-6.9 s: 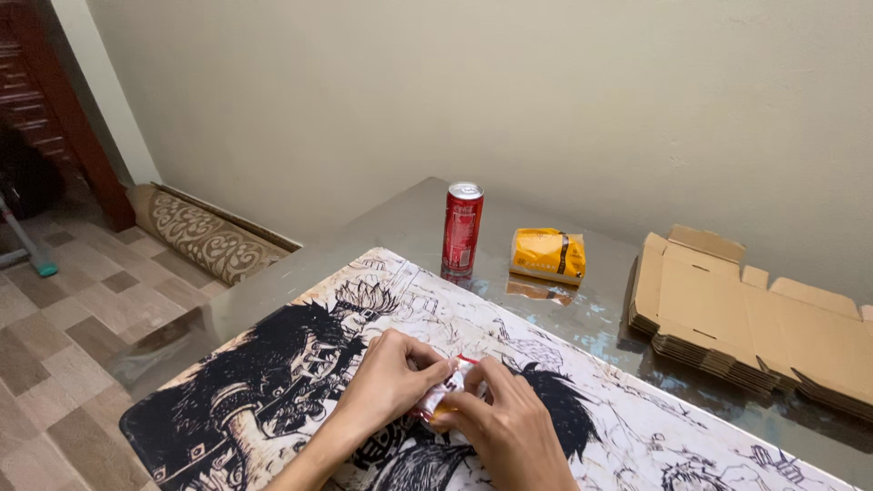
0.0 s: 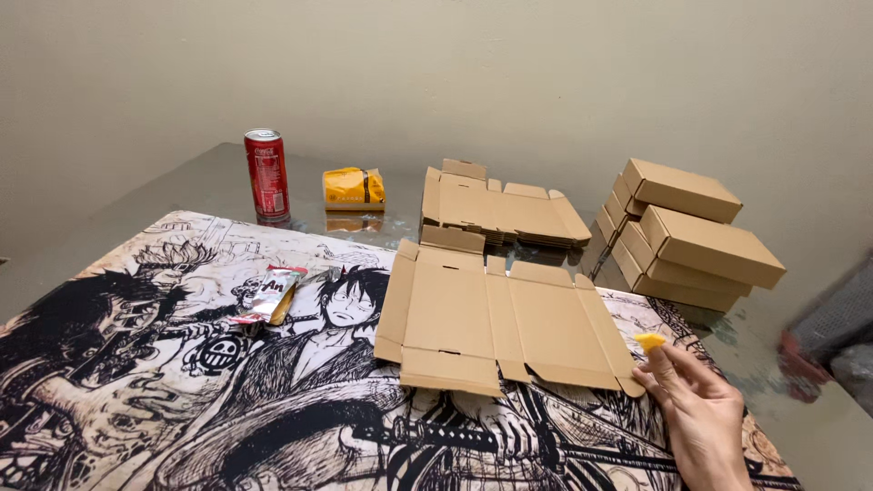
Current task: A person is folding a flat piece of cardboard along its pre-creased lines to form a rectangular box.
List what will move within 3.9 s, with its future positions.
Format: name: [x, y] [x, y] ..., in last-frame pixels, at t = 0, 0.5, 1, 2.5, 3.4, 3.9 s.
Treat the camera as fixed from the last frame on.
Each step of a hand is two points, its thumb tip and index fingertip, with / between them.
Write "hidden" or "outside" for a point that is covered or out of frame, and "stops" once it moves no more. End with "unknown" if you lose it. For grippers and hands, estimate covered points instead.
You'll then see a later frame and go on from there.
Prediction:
small yellow snack piece: [651, 341] [632, 340] [634, 341] [622, 347] stops
right hand: [658, 360]/[654, 347] [641, 361]/[642, 343] [642, 364]/[645, 347] [631, 368]/[635, 353] stops

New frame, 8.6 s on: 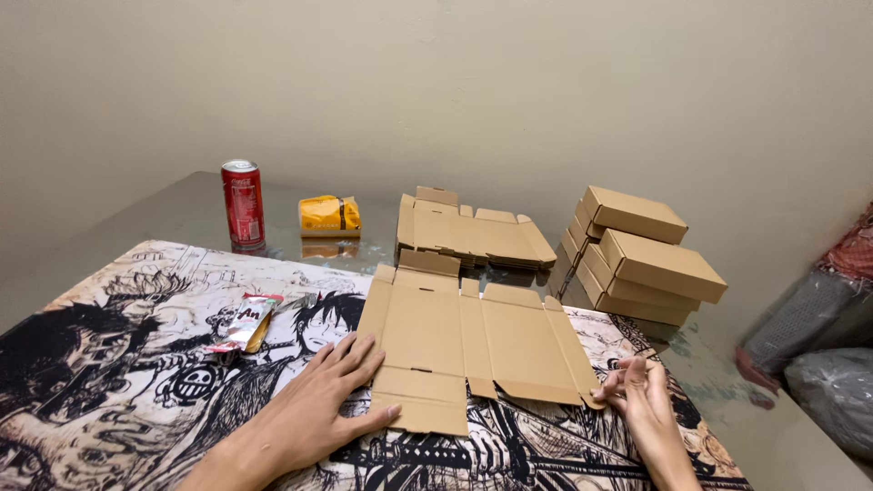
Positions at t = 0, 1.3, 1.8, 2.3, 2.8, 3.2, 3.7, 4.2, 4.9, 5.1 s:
left hand: [400, 420]/[386, 355] [402, 425]/[390, 361] [402, 427]/[409, 378] [404, 429]/[410, 379] [408, 430]/[417, 392] [412, 435]/[418, 390] [412, 439]/[421, 395] [409, 436]/[422, 397] [408, 432]/[420, 396] [402, 438]/[411, 397]
right hand: [640, 363]/[617, 368] [610, 367]/[619, 375] [575, 373]/[582, 372] [560, 374]/[568, 368] [542, 378]/[548, 367] [547, 376]/[552, 361] [544, 371]/[546, 359] [524, 368]/[530, 360] [473, 364]/[478, 356] [476, 368]/[480, 361]

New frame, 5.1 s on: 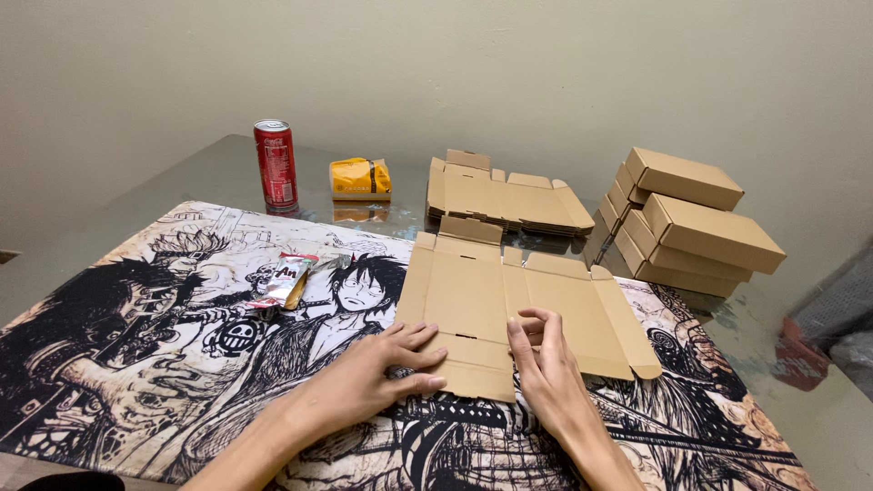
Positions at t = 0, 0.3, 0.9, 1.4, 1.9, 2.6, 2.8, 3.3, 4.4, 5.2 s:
flat brown cardboard box blank: [509, 304] [508, 306] [504, 302] [495, 313] [460, 325] [497, 339] [498, 335] [499, 335] [497, 335] [499, 328]
left hand: [440, 395]/[448, 357] [435, 389]/[451, 358] [441, 390]/[452, 360] [487, 446]/[478, 394] [522, 484]/[533, 464] [422, 371]/[414, 319] [423, 370]/[416, 322] [428, 390]/[424, 344] [432, 393]/[420, 326] [435, 390]/[428, 332]
right hand: [515, 331]/[517, 325] [513, 337]/[512, 327] [479, 342]/[489, 323] [505, 356]/[508, 334] [526, 345]/[524, 341] [587, 348]/[582, 334] [579, 350]/[575, 338] [647, 331]/[625, 317] [621, 398]/[603, 372] [568, 313]/[568, 301]

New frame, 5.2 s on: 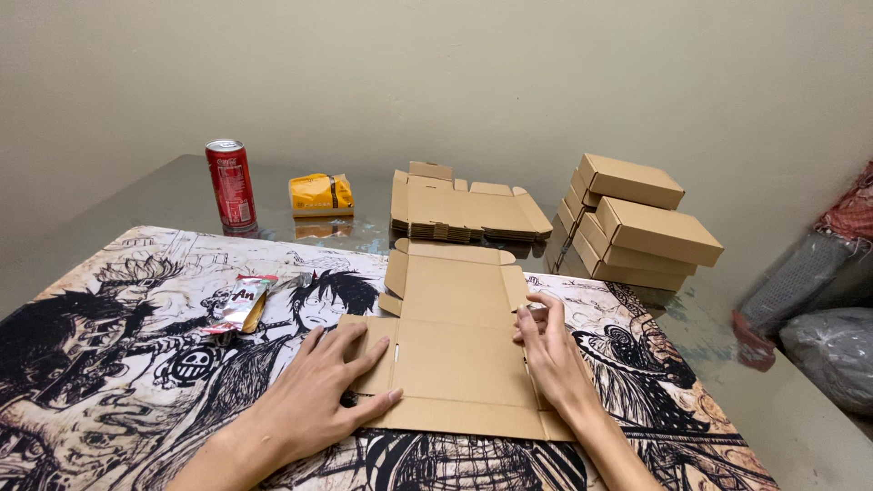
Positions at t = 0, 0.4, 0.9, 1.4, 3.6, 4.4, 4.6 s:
left hand: [398, 404]/[391, 346] [396, 404]/[403, 346] [396, 403]/[403, 348] [396, 403]/[401, 349] [394, 392]/[398, 353] [374, 362]/[379, 323] [246, 302]/[232, 289]
right hand: [524, 317]/[526, 305] [533, 318]/[533, 306] [544, 314]/[540, 312] [559, 340]/[542, 335] unknown

